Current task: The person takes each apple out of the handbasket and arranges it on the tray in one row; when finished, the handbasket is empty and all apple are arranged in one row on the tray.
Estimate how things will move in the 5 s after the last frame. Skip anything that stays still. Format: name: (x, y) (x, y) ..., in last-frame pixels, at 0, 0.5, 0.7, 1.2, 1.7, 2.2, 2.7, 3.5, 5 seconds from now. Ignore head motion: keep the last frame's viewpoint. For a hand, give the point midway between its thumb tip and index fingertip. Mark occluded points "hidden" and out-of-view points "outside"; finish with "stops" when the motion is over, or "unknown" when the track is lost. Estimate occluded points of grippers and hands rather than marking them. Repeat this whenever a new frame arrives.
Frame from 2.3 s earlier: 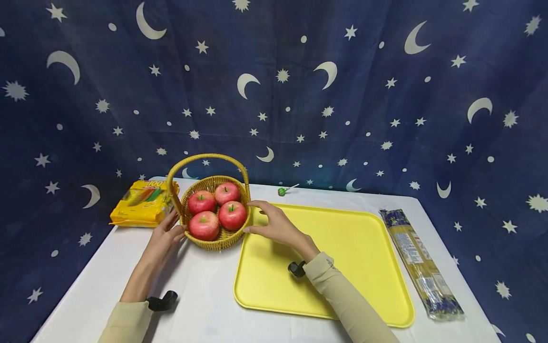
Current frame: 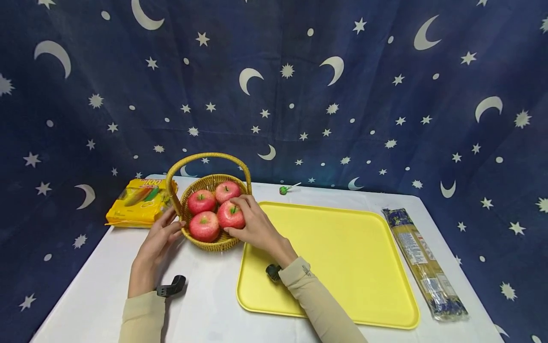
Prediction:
red apple: (231, 215) (241, 215) (248, 214) (265, 210) (271, 216) (271, 221) stops
right hand: (229, 216) (239, 215) (247, 213) (264, 210) (270, 215) (270, 219) (269, 219) (259, 212) (201, 225)

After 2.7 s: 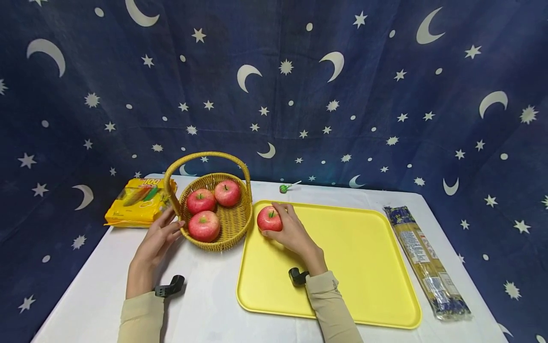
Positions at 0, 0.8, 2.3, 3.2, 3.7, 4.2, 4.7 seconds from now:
red apple: (204, 226) (204, 226) (203, 226) (215, 221) (236, 213) (269, 214) (301, 223)
right hand: (269, 218) (259, 211) (200, 225) (211, 220) (233, 212) (268, 214) (300, 222)

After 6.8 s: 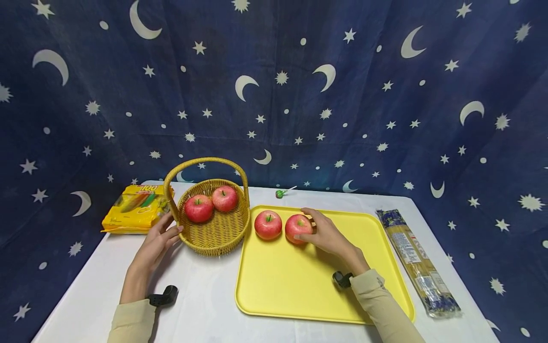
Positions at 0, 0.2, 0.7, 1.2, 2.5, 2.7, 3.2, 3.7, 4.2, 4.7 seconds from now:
red apple: (224, 198) (224, 198) (224, 198) (224, 198) (222, 204) (223, 209) (223, 220) (221, 219) (234, 215) (268, 219)
right hand: (300, 224) (297, 218) (262, 209) (229, 211) (215, 207) (215, 212) (216, 223) (217, 220) (232, 214) (268, 218)

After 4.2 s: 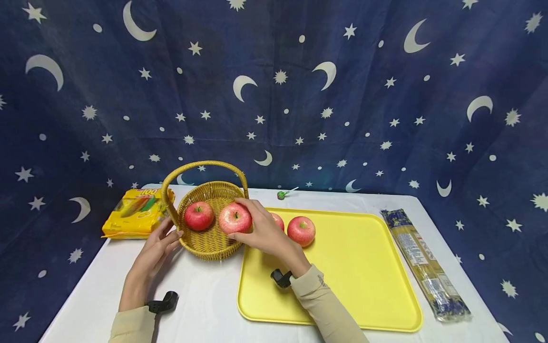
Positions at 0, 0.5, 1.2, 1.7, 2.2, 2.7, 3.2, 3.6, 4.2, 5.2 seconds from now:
red apple: (235, 219) (269, 223) (317, 219) (331, 221) (332, 229) (332, 233) stops
right hand: (232, 218) (269, 222) (319, 219) (334, 219) (336, 227) (335, 230) (337, 230) (337, 228) (332, 222) (274, 220)

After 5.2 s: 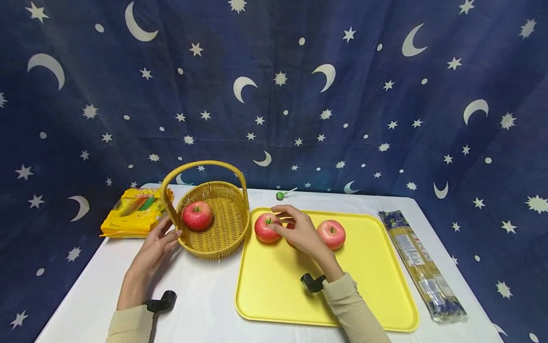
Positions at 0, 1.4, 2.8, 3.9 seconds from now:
red apple: (197, 215) (197, 216) (200, 234) (211, 227)
right hand: (272, 220) (200, 211) (203, 236) (212, 226)

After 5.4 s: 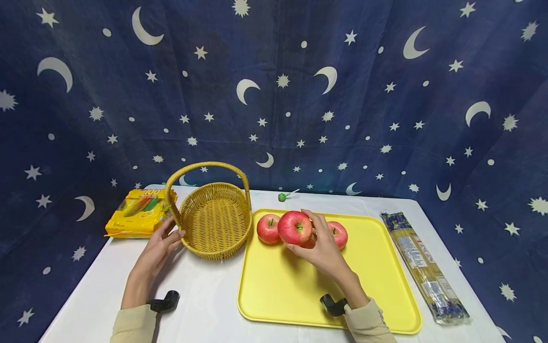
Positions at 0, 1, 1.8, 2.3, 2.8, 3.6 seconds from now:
red apple: (295, 229) (360, 231) (365, 233) (364, 238) stops
right hand: (297, 230) (364, 233) (371, 235) stops

